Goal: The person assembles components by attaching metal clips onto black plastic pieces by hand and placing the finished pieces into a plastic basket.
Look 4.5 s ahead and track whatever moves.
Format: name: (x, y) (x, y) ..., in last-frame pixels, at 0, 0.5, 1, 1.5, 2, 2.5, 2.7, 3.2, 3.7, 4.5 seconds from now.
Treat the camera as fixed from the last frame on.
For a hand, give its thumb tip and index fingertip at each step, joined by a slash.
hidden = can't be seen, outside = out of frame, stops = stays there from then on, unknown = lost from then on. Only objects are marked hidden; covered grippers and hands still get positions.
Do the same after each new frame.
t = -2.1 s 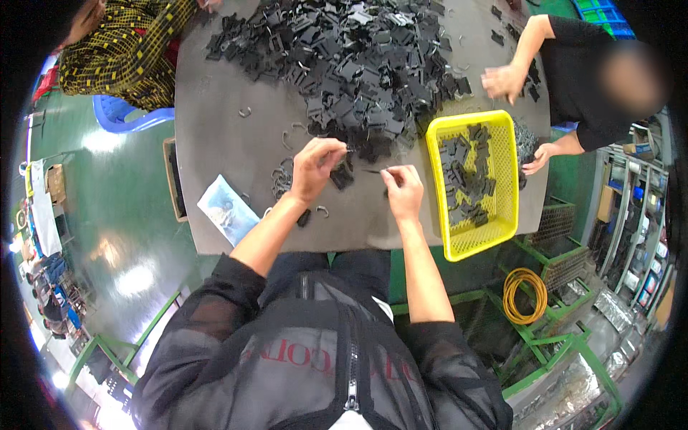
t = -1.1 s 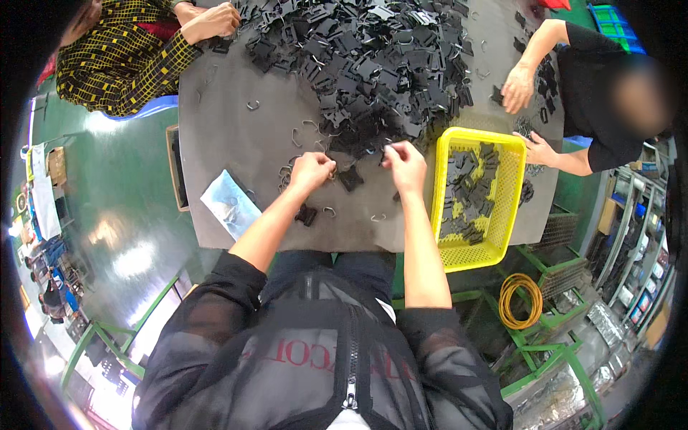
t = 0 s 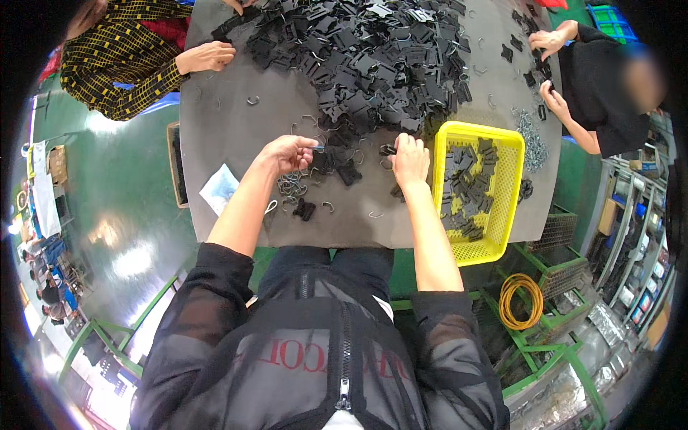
black flat plate: (304, 210) (304, 210) (304, 210) (304, 210) (304, 210) (304, 210) (304, 210) (304, 210) (306, 204) (332, 210)
stack of black plates: hidden (404, 163) (362, 171) (367, 179) (421, 192) hidden hidden hidden hidden hidden
stack of black plates: (321, 162) (322, 164) (323, 180) (338, 198) (404, 207) hidden hidden hidden hidden hidden
stack of black plates: hidden hidden (414, 184) (414, 184) (405, 182) (395, 180) (391, 180) (425, 200) (469, 187) hidden
left hand: (315, 141)/(317, 144) (320, 169)/(314, 149) (320, 174)/(321, 174) (339, 193)/(338, 177) (403, 203)/(408, 195) (396, 191)/(391, 174) (383, 187)/(378, 172) (367, 202)/(368, 181) (307, 213)/(304, 191) (326, 196)/(323, 193)
right hand: (391, 155)/(402, 146) (401, 165)/(416, 160) (359, 181)/(373, 167) (363, 182)/(380, 174) (413, 197)/(431, 192) (408, 184)/(417, 174) (405, 181)/(411, 171) (416, 204)/(424, 201) (472, 193)/(477, 184) (529, 200)/(529, 203)

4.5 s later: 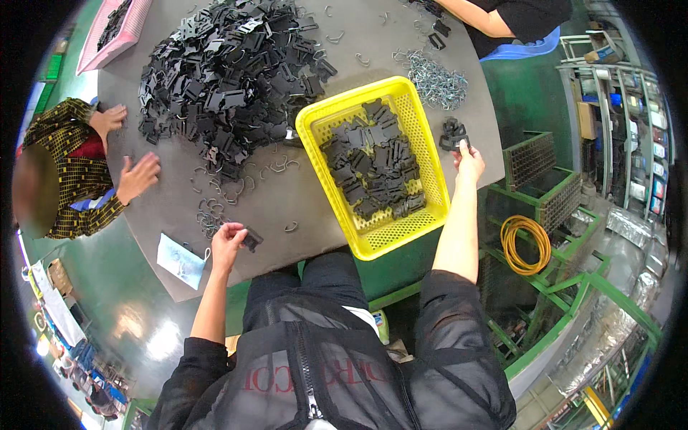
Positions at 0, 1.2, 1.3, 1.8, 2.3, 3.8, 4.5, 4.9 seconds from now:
black plate with hook: hidden hidden hidden (202, 176) (193, 190) hidden hidden hidden
curved metal hook: hidden hidden hidden hidden hidden hidden (195, 163) (176, 174)
left hand: (243, 230)/(242, 227) (208, 183)/(201, 170) (217, 165)/(200, 142) (202, 179)/(206, 169) (189, 191)/(192, 180) (217, 152)/(212, 141) (186, 157)/(186, 157) (169, 174)/(174, 170)
right hand: (462, 139)/(466, 142) (248, 192)/(247, 175) (239, 168)/(236, 147) (258, 162)/(251, 157) (211, 178)/(195, 157) (245, 184)/(253, 180) (237, 155)/(237, 145) (231, 146)/(231, 135)

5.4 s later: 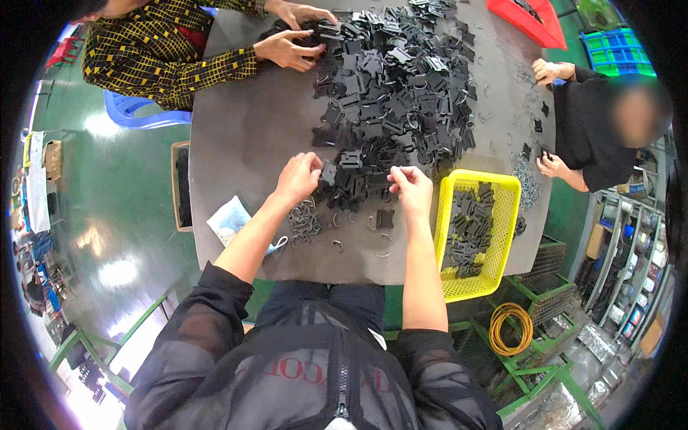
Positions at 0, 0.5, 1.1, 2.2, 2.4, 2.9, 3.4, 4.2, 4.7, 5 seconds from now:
left hand: (315, 172)/(316, 165) (359, 164)/(362, 155) (350, 164)/(352, 163) (328, 154)/(332, 154) (327, 158)/(330, 157) (363, 224)/(357, 220) (334, 195)/(334, 199) (321, 170)/(314, 167) (319, 173)/(319, 174) (322, 179)/(319, 178)
right hand: (393, 168)/(393, 172) (415, 193)/(410, 197) (406, 168)/(406, 170) (392, 164)/(396, 165) (393, 173)/(394, 179) (401, 196)/(407, 197) (364, 179)/(367, 176) (376, 178)/(383, 172) (389, 178)/(393, 173) (387, 194)/(393, 193)

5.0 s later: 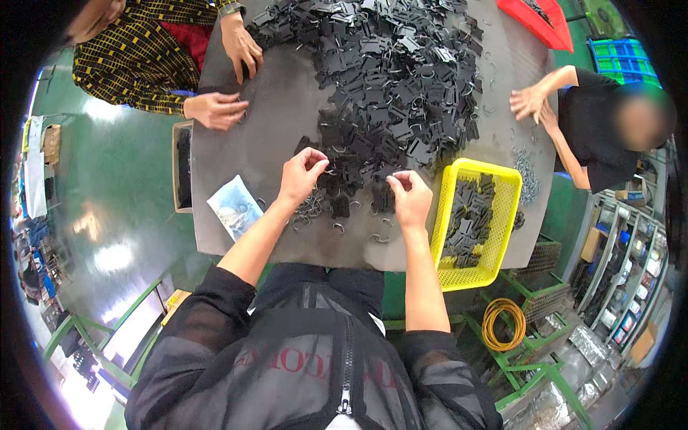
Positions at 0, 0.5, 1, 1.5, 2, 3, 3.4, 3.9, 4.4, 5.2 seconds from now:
left hand: (325, 161)/(323, 160) (320, 167)/(312, 157) (339, 166)/(334, 162) (325, 157)/(321, 155) (314, 120)/(312, 113) (284, 109)/(291, 107) (309, 158)/(294, 141) (292, 148)/(283, 145) (359, 183)/(352, 162) outside/(584, 383)
right hand: (391, 179)/(396, 178) (369, 181)/(380, 167) (374, 177)/(378, 171) (341, 130)/(349, 116) (353, 124)/(355, 123) (334, 145)/(335, 128) (333, 154)/(339, 137) (320, 138)/(319, 116) (383, 177)/(382, 170) (421, 195)/(425, 186)

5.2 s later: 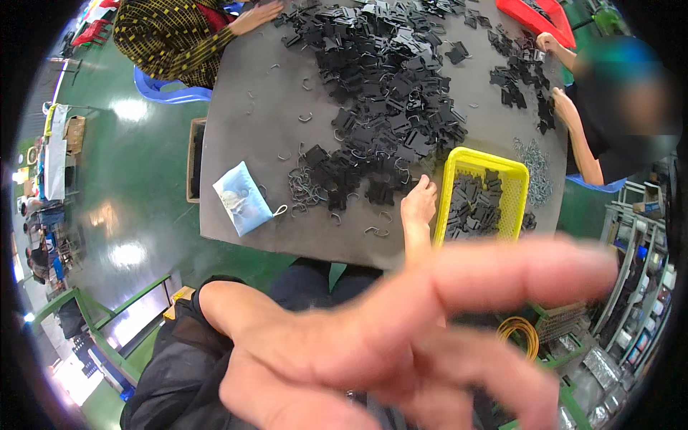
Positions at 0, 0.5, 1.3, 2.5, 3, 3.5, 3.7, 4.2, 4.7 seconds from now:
stack of black plates: hidden hidden (336, 129) (361, 151) hidden hidden hidden hidden hidden
bunch of black plates: hidden hidden hidden hidden hidden hidden hidden (290, 152) (293, 170)
left hand: outside/(627, 274) (362, 170)/(356, 153) (318, 127)/(324, 129) (308, 126)/(307, 127) (323, 138)/(315, 143) (269, 143)/(270, 141) (295, 151)/(299, 142) (293, 151)/(295, 146) (300, 153)/(303, 149)
right hand: (416, 188)/(420, 178) (397, 165)/(400, 159) (350, 145)/(359, 132) (360, 156)/(375, 144) (436, 180)/(449, 166) (364, 157)/(373, 146) (338, 165)/(353, 147) (334, 175)/(344, 151) (344, 164)/(356, 152)

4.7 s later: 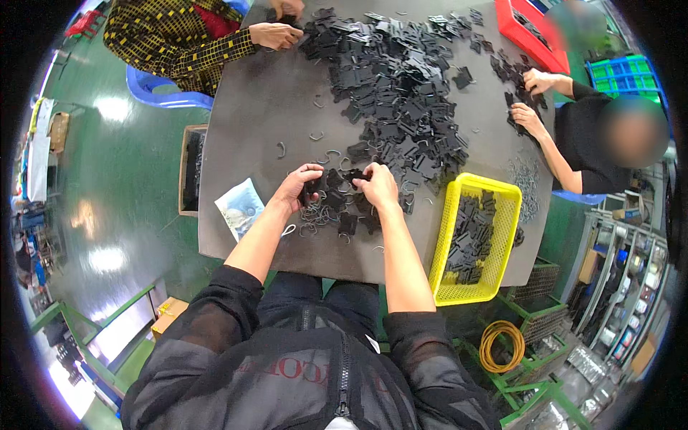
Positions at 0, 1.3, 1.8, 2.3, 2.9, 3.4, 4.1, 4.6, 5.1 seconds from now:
stack of black plates: (356, 176) (411, 207) (394, 212) (437, 222) hidden hidden hidden hidden hidden
bunch of black plates: (310, 188) (355, 172) (352, 178) (358, 181) (382, 206) (370, 204) (331, 180) (332, 181) (337, 202)
curved metal hook: hidden hidden hidden hidden (393, 203) (385, 195) (399, 174) hidden hidden
left hand: (318, 172)/(321, 167) (355, 176)/(353, 167) (355, 176)/(357, 172) (356, 184)/(364, 172) (382, 205)/(391, 195) (365, 203)/(376, 191) (323, 185)/(328, 197) (332, 182)/(321, 169) (333, 214)/(338, 189)
right hand: (358, 184)/(370, 172) (411, 205)/(416, 201) (391, 211)/(408, 204) (431, 216)/(445, 215) (395, 204)/(395, 200) (383, 202)/(383, 202) (407, 171)/(411, 168) (380, 199)/(384, 189) (389, 199)/(385, 199)

